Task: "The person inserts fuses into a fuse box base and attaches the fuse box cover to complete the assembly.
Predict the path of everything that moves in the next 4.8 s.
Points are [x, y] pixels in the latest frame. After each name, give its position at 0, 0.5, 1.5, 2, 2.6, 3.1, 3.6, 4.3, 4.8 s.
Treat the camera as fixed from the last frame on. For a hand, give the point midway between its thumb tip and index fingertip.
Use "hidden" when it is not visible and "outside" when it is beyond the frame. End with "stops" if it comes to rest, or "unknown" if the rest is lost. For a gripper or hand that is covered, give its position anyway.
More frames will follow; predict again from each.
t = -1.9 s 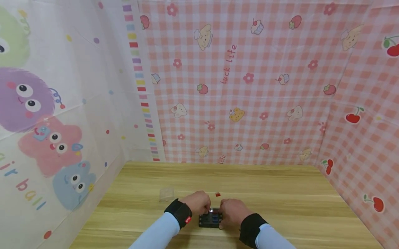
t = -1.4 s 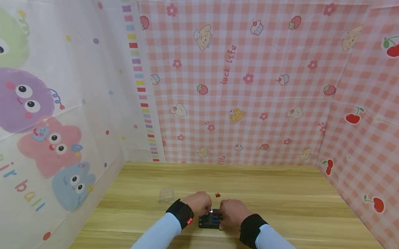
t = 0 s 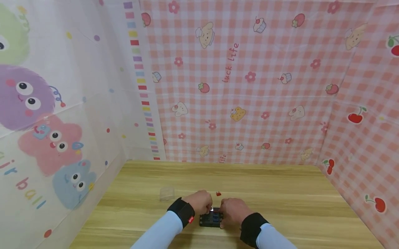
left hand: [206, 208] [206, 207] [207, 208] [207, 208] [207, 207] [207, 208] [206, 209] [202, 201] [197, 197]

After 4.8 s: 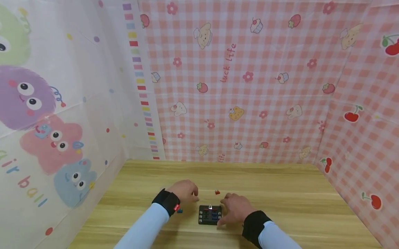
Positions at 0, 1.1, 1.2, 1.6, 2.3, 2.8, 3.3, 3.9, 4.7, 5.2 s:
left hand: [196, 196] [185, 198] [184, 199] [184, 204] [182, 209] [181, 208] [181, 206] stops

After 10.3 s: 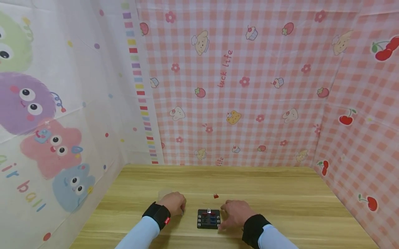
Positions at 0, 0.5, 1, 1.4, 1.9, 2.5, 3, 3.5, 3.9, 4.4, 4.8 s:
small blue blade fuse: [183, 212] [184, 208] [187, 205] [191, 205] [194, 204] [197, 205] [198, 204] [200, 205] [201, 207] [203, 209] [204, 210]
left hand: [182, 208] [182, 204] [186, 202] [190, 202] [193, 202] [196, 201] [197, 200] [199, 202] [200, 203] [202, 206] [203, 207]

